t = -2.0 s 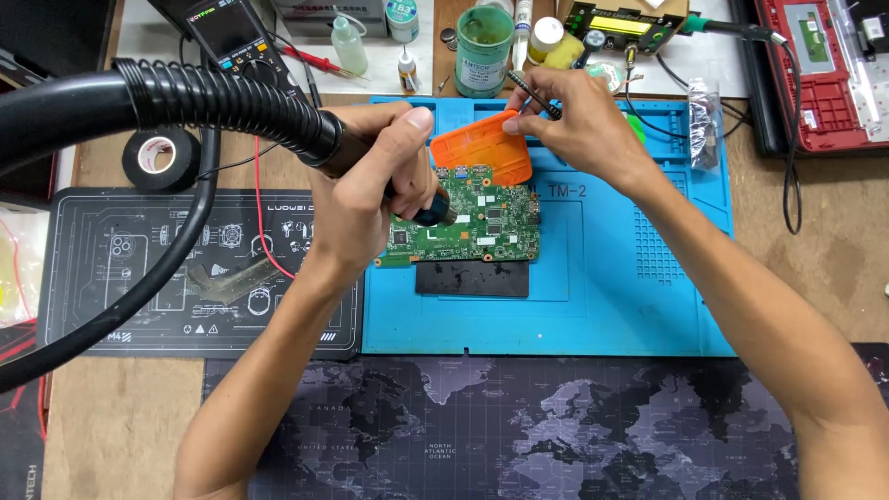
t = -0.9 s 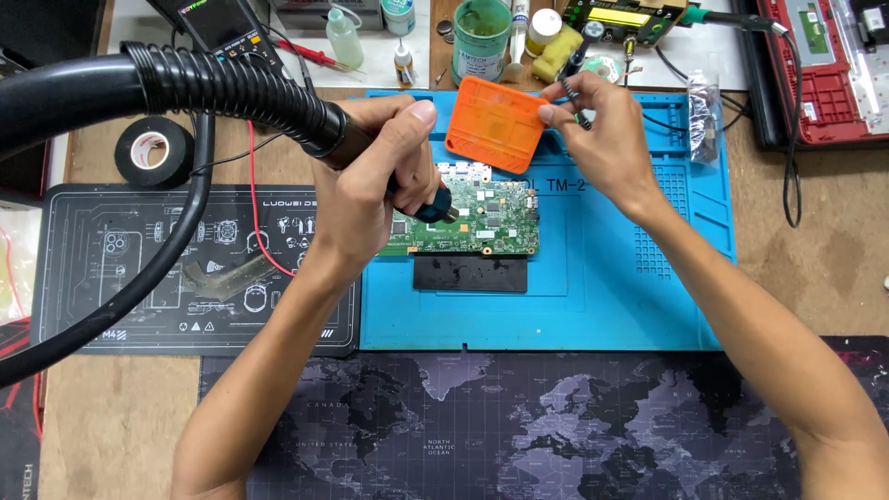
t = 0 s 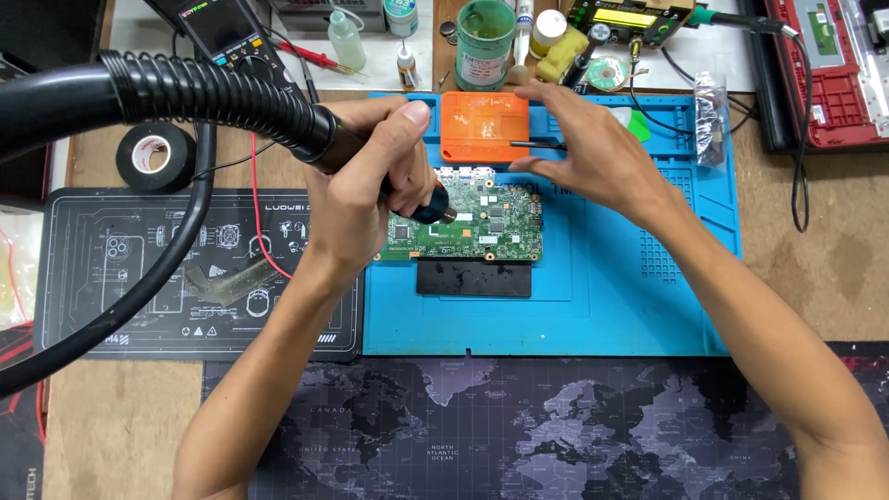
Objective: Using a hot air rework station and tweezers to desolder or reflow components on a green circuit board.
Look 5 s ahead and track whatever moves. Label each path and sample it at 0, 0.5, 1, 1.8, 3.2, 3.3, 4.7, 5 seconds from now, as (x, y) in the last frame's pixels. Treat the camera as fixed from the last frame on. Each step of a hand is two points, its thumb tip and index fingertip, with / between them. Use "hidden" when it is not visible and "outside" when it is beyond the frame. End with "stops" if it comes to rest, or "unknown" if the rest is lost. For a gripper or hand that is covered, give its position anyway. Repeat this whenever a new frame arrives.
black hot air gun: (344, 149) (323, 141) (320, 140) (344, 153) (471, 177) (471, 177) (471, 181) (477, 187)
black tweezers: (542, 144) (528, 172) (504, 179) (556, 150) (597, 229) (596, 228) stops
green circuit board: (463, 222) (461, 223) (459, 233) (529, 213) stops
left hand: (424, 114)/(396, 188) (405, 105)/(382, 181) (406, 102)/(379, 179) (422, 119)/(402, 190) (548, 158)/(506, 219) (551, 158)/(504, 219) (542, 157)/(503, 219) (552, 164)/(511, 228)
right hand: (512, 171)/(519, 89) (506, 182)/(516, 181) (482, 200)/(497, 190) (541, 155)/(539, 149) (573, 233)/(594, 229) (576, 230)/(596, 226) (581, 227)/(602, 221) (583, 227)/(602, 221)

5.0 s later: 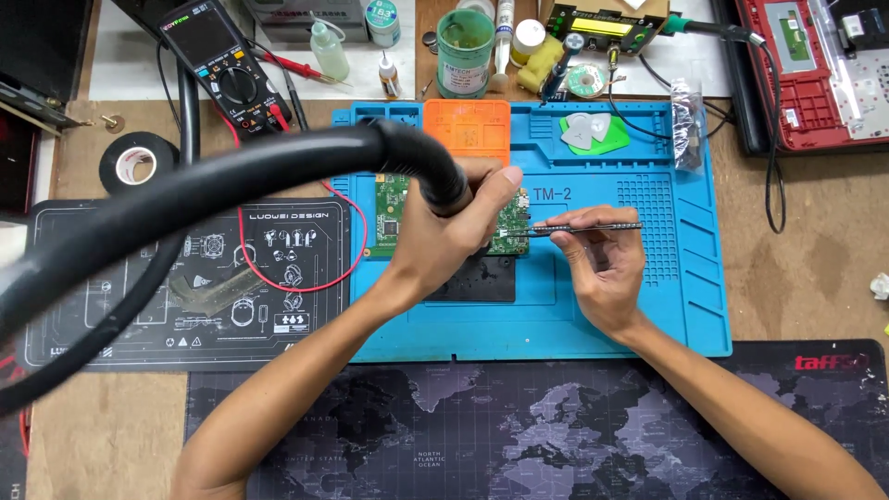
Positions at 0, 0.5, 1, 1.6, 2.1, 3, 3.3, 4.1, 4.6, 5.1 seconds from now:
black hot air gun: (447, 194) (437, 186) (435, 180) (433, 184) (438, 191) (433, 184) (425, 184) (436, 189) (428, 191) (428, 201)
black tweezers: (578, 228) (578, 228) (578, 230) (576, 230) (578, 231) (578, 232) (578, 232) (575, 234) (558, 234) (556, 229)
left hand: (520, 171)/(482, 235) (507, 163)/(470, 222) (505, 157)/(469, 217) (501, 159)/(466, 215) (511, 168)/(469, 226) (505, 161)/(467, 218) (503, 155)/(466, 217) (510, 163)/(472, 224) (503, 161)/(468, 226) (502, 170)/(468, 237)
right hand: (560, 232)/(578, 225) (559, 231)/(579, 225) (560, 233)/(578, 226) (560, 233)/(578, 226) (560, 234)/(579, 225) (559, 236)/(580, 227) (557, 237)/(578, 228) (555, 239)/(576, 230) (530, 244)/(548, 235) (533, 236)/(551, 225)

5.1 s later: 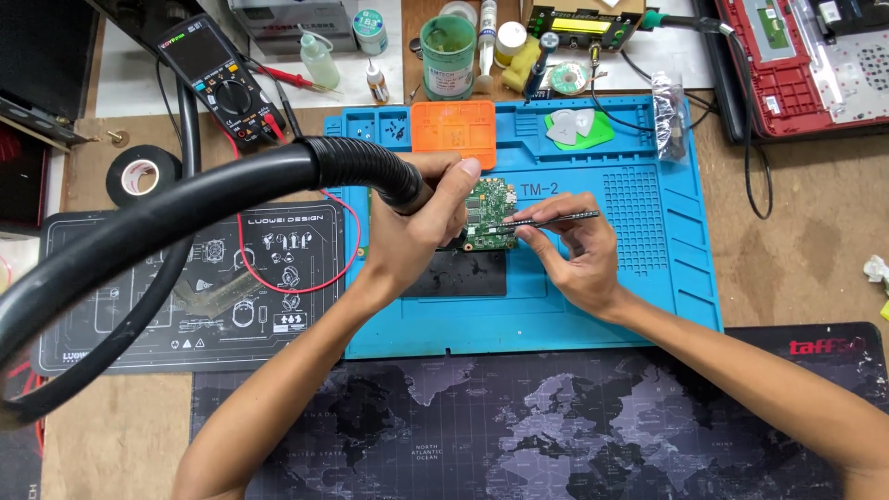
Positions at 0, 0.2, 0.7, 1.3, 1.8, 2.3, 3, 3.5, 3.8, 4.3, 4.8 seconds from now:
black hot air gun: (410, 194) (409, 202) (399, 198) (420, 196) (423, 200) (437, 198) (440, 197) (440, 196) (432, 190) stops
left hand: (478, 163)/(449, 228) (480, 167)/(450, 235) (466, 166)/(441, 232) (490, 163)/(463, 228) (488, 172)/(460, 235) (501, 168)/(476, 231) (506, 168)/(475, 228) (503, 162)/(470, 221) stops
right hand: (520, 229)/(537, 218) (521, 229)/(539, 220) (516, 234)/(534, 226) (517, 233)/(534, 227) (517, 235)/(535, 227) (517, 235)/(534, 226) (516, 236)/(533, 227) (513, 237)/(530, 229) stops

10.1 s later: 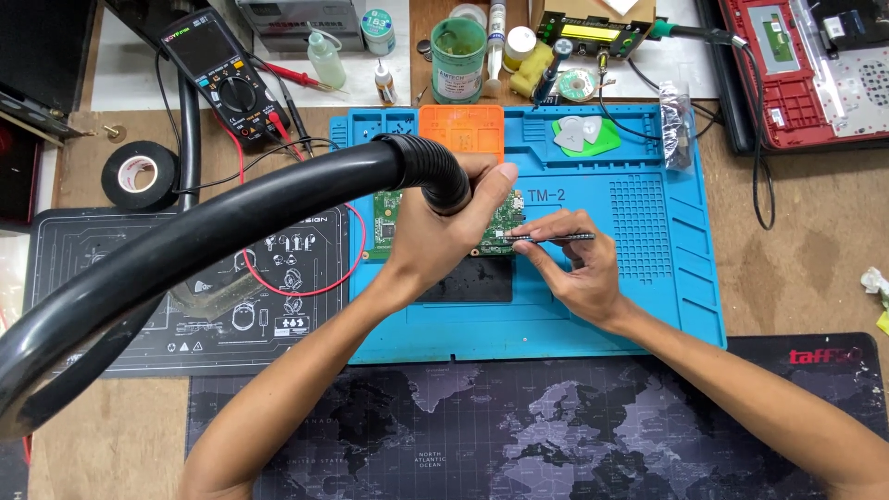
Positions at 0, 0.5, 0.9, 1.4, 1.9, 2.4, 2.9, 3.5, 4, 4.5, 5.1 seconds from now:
black hot air gun: (449, 194) (446, 195) (449, 192) (447, 196) (448, 196) (429, 184) (435, 187) (434, 187) (425, 180) (421, 190) (422, 194)
left hand: (513, 163)/(478, 223) (516, 165)/(480, 225) (513, 165)/(477, 221) (511, 168)/(477, 226) (513, 167)/(474, 227) (494, 153)/(455, 213) (500, 157)/(462, 217) (500, 159)/(468, 220) (493, 155)/(461, 213) (489, 162)/(458, 219) (486, 168)/(459, 224)

